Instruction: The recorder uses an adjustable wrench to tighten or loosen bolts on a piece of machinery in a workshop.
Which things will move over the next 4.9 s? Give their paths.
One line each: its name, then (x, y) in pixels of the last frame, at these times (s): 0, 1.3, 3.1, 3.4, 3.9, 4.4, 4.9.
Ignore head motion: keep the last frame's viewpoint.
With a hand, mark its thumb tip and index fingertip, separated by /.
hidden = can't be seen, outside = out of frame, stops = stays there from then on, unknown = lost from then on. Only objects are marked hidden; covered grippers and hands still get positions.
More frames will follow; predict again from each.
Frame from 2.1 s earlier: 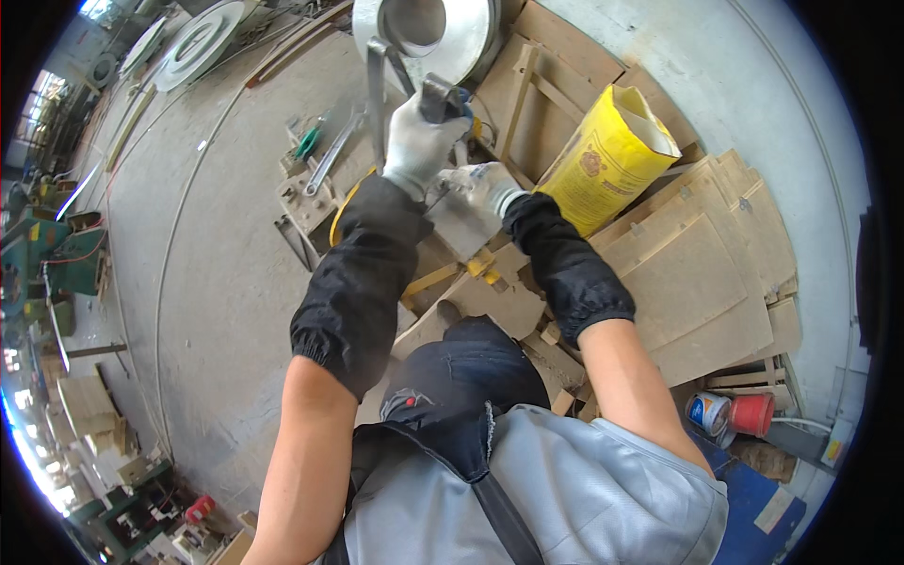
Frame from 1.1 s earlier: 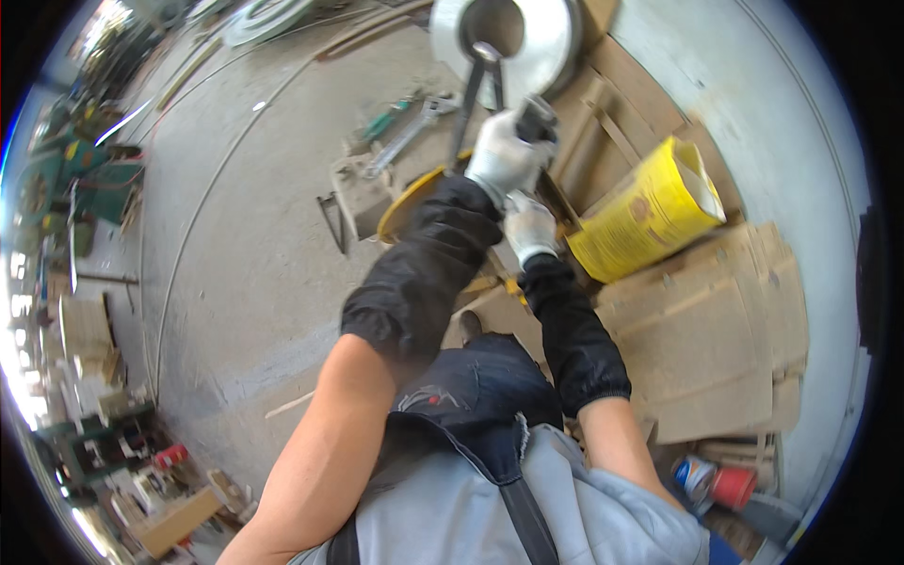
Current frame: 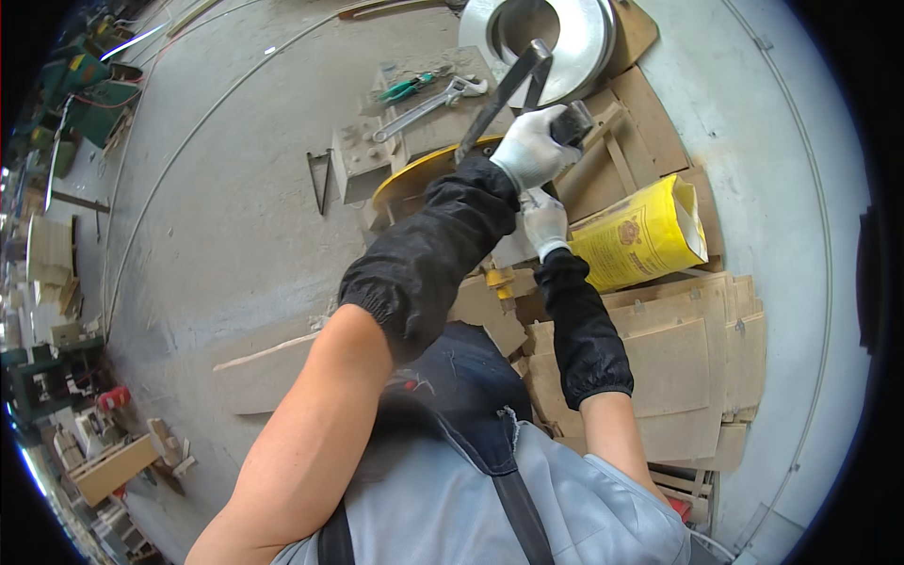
right hand: (524, 194)/(523, 188) (513, 203)/(520, 192) (534, 200)/(526, 191) (522, 200)/(521, 192) (522, 197)/(522, 187) (522, 198)/(524, 196) (505, 198)/(516, 192)

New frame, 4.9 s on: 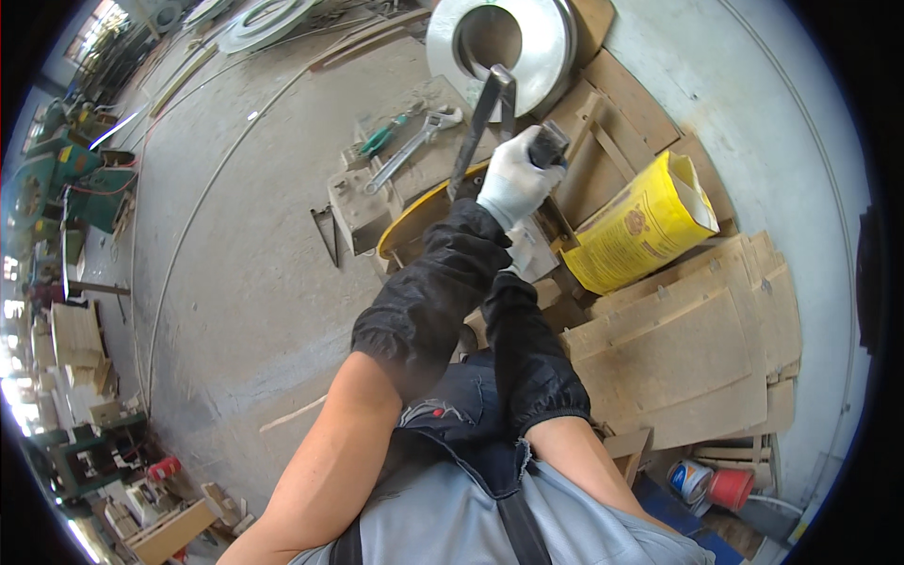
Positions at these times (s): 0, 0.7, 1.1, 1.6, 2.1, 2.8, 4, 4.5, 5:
black V-shaped metal bracket: (547, 147) (562, 152) (557, 148) (547, 147) (546, 150) (567, 151) (545, 150) (569, 146) (619, 214)
left hand: (563, 171)/(558, 150) (561, 170)/(555, 152) (569, 170)/(561, 146) (561, 163)/(554, 146) (563, 174)/(554, 151) (566, 170)/(559, 150) (556, 172)/(556, 156) (579, 169)/(580, 149) (618, 234)/(617, 215)
right hand: (502, 224)/(513, 216) (525, 233)/(529, 236) (532, 228)/(539, 226) (523, 216)/(527, 217) (514, 215)/(518, 217) (526, 228)/(523, 225) (507, 224)/(511, 223) (515, 228)/(517, 227) (567, 325)/(561, 314)

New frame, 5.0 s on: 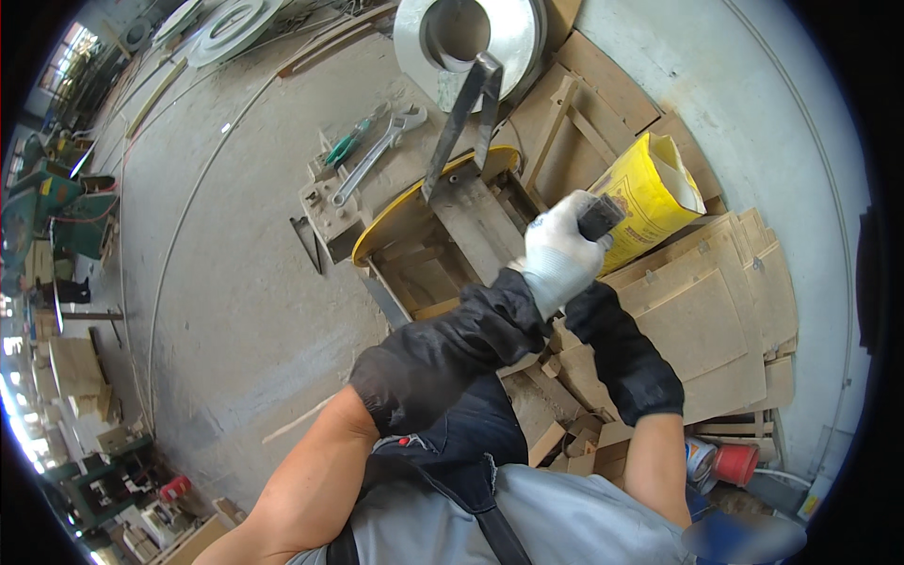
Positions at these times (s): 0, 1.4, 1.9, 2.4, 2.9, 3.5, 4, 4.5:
large silver adjustable wrench: (374, 155) (374, 155) (374, 155) (374, 155) (374, 155) (373, 147) (399, 270) (482, 392)
black V-shaped metal bracket: (597, 219) hidden (297, 264) stops
L-shaped socket wrench: hidden hidden hidden (312, 249) (319, 220) (311, 172) (385, 160) (385, 160)
left hand: (600, 235)/(598, 215) (293, 251)/(292, 247) (301, 291)/(300, 283) (330, 256)/(333, 249) (335, 226)/(342, 229) (320, 186)/(328, 190) (386, 147)/(379, 147) (434, 175)/(433, 157)
right hand: (556, 323)/(549, 312) (599, 242)/(607, 240) (577, 241)/(591, 239) (531, 240)/(553, 237) (342, 195)/(349, 194) (350, 174)/(348, 184) (345, 313)/(371, 287) (503, 379)/(491, 377)

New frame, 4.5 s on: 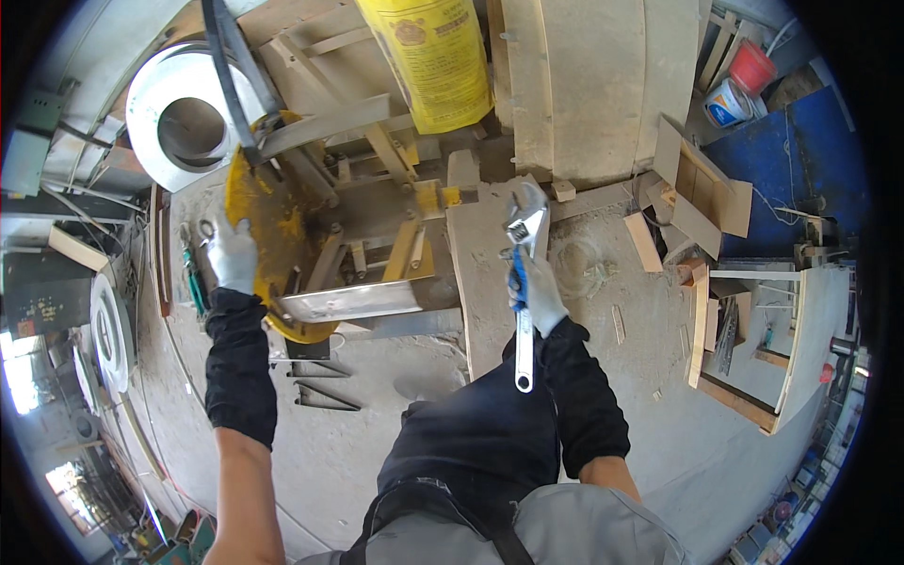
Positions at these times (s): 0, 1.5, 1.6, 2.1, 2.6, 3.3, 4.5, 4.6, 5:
large silver adjustable wrench: (525, 282) (505, 279) (504, 278) (507, 284) (511, 279) (499, 249) (512, 229) (500, 227) (508, 230)
left hand: (244, 219)/(227, 213) (249, 201)/(234, 194) (251, 200)/(235, 193) (252, 200)/(236, 193) (249, 198)/(233, 191) (243, 205)/(227, 197) (252, 197)/(237, 188) (246, 205)/(231, 197) (249, 198)/(235, 192)
right hand: (521, 248)/(512, 262) (471, 240)/(476, 241) (470, 241)/(476, 242) (471, 243)/(479, 246) (475, 242)/(482, 245) (467, 215)/(478, 226) (489, 213)/(504, 210) (476, 213)/(490, 215) (487, 206)/(500, 206)

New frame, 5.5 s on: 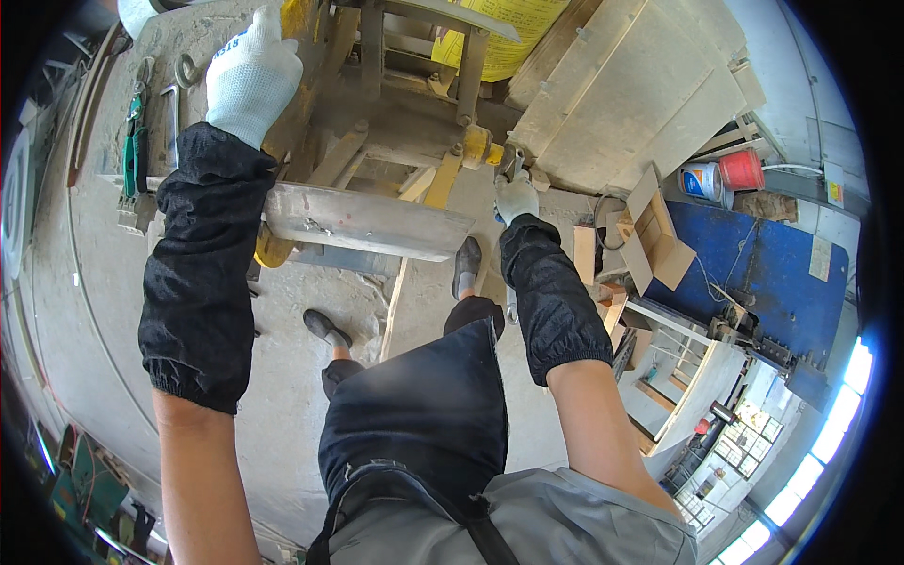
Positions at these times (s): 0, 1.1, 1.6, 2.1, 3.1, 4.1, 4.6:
large silver adjustable wrench: (507, 201) (507, 174) (565, 192) (526, 188) (477, 127) (523, 211) (526, 106)
left hand: (290, 38)/(271, 20) (249, 64)/(231, 47) (261, 71)/(237, 47) (314, 30)/(298, 9) (243, 52)/(226, 32) (268, 66)/(250, 42) (281, 57)/(262, 36)
right hand: (501, 176)/(515, 180) (496, 148)/(482, 146) (597, 156)/(564, 155) (536, 177)/(526, 172) (468, 107)/(446, 109) (506, 177)/(491, 177) (494, 130)/(489, 125)

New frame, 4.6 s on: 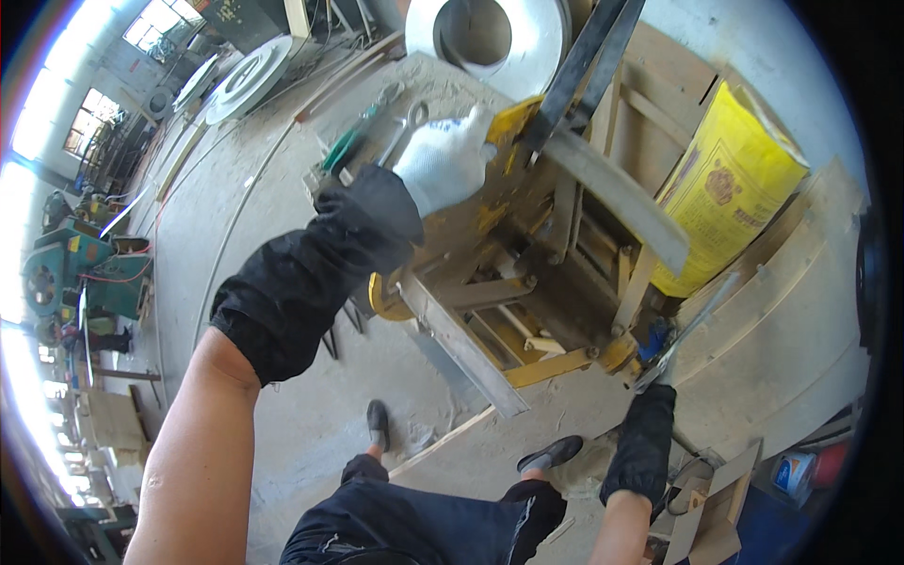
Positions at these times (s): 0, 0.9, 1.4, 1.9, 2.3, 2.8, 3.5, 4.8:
large silver adjustable wrench: (688, 329) (714, 380) (647, 410) (587, 437) (712, 351) (598, 414) (589, 425) (689, 415)
left hand: (489, 153)/(483, 125) (492, 157)/(486, 125) (485, 157)/(476, 126) (481, 135)/(479, 104) (488, 142)/(481, 107) (482, 150)/(477, 121) (586, 51)/(562, 21) outside/(529, 8)
right hand: (648, 340)/(647, 333) (676, 346)/(679, 337) (619, 383)/(638, 379) (593, 407)/(585, 405) (694, 328)/(683, 320) (586, 403)/(597, 403) (580, 415)/(585, 412) (655, 378)/(674, 367)

